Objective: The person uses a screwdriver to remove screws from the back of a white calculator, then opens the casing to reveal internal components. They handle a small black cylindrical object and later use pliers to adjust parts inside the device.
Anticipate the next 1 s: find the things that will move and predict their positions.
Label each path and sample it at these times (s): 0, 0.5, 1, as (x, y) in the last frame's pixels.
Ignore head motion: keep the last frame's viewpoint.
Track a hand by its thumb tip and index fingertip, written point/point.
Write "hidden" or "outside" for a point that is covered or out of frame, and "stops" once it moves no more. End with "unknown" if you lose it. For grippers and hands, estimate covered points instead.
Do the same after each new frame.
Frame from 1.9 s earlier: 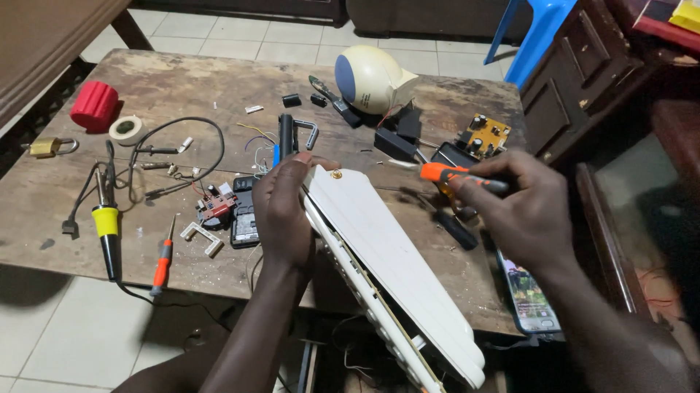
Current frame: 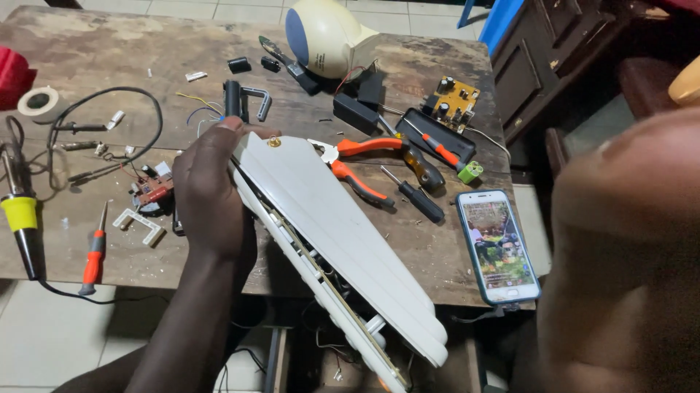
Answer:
white calculator with opened casing: (337, 253) (325, 257) (368, 235)
left hand: (225, 129)/(276, 138) (208, 136)/(263, 143) (258, 121)/(281, 146)

